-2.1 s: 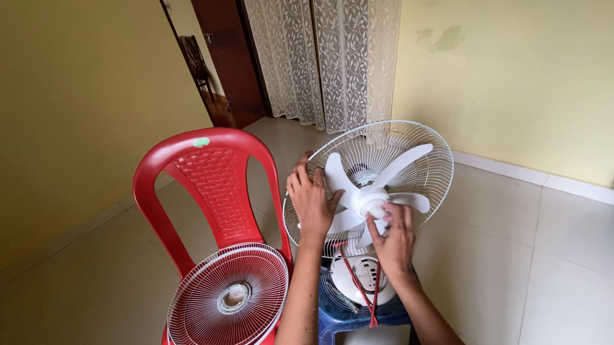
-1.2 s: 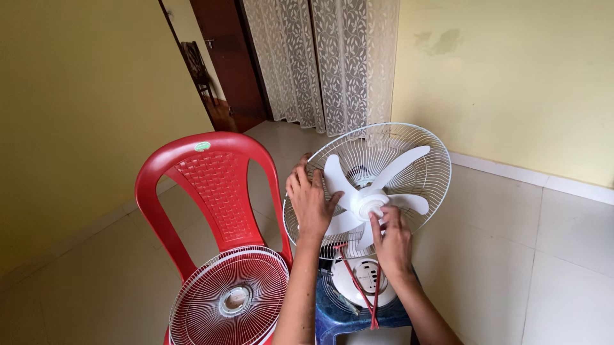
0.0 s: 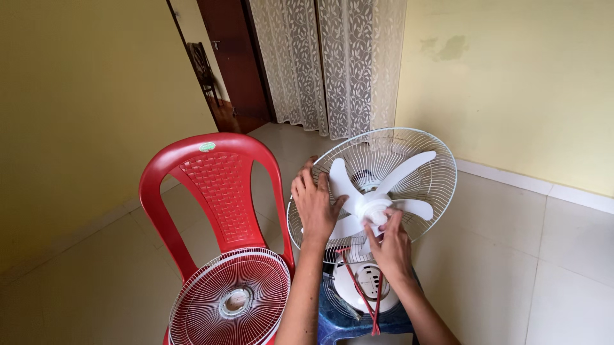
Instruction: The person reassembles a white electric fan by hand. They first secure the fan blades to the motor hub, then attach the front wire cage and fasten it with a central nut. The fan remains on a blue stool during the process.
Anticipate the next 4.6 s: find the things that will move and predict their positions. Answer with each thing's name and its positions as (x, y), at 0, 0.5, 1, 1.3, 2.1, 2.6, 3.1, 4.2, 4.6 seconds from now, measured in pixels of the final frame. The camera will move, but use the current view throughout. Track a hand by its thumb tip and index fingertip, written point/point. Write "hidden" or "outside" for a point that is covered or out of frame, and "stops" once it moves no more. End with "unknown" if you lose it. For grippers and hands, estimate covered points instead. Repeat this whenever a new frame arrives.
right hand: (368, 223)/(385, 212) (371, 214)/(382, 212) (370, 219)/(380, 211) (370, 212)/(381, 213) (369, 218)/(378, 216) (370, 222)/(374, 219) (373, 226)/(367, 218) stops

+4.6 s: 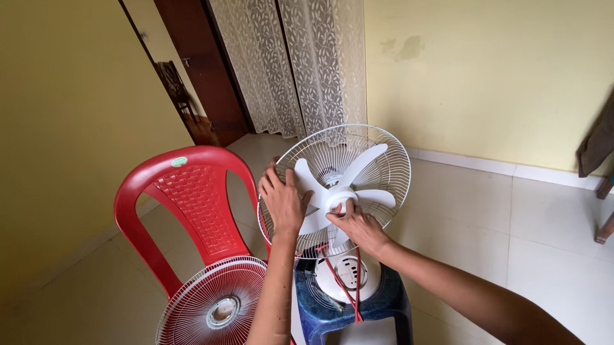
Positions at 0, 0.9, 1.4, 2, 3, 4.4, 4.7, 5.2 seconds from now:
left hand: (310, 194)/(290, 173) (259, 191)/(263, 172) (305, 179)/(288, 181) (305, 180)/(288, 180) (255, 211)/(252, 186) (279, 277)/(262, 259) (230, 325)/(214, 316) outside
right hand: (349, 217)/(336, 211) (409, 150)/(402, 136) (333, 209)/(347, 200) (343, 213)/(339, 208) (413, 161)/(415, 158) (318, 269)/(314, 255) (288, 313)/(276, 306) outside/(250, 344)

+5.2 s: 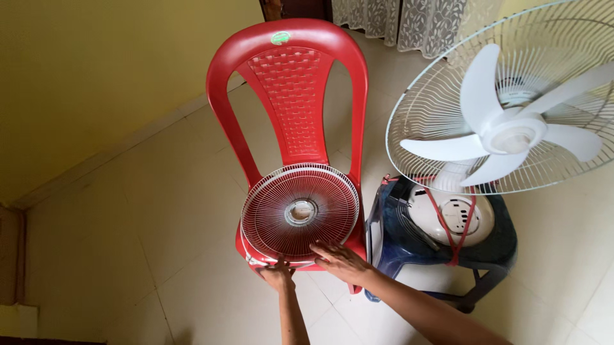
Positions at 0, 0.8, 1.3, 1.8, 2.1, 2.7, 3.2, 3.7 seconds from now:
round wire front fan cage: (300, 213) (298, 205) (341, 217) (427, 165) (473, 107) (517, 109) (504, 100) (493, 104)
left hand: (282, 252)/(275, 258) (250, 247)/(259, 239) (261, 246)/(274, 230) (287, 198)/(305, 192) (309, 175)/(320, 171) (326, 157)/(340, 143) (318, 164)/(318, 143) (307, 168)/(310, 144)
right hand: (324, 265)/(316, 257) (313, 220)/(301, 216) (392, 164)/(382, 158) (588, 146)/(572, 123) outside/(608, 134) outside outside outside

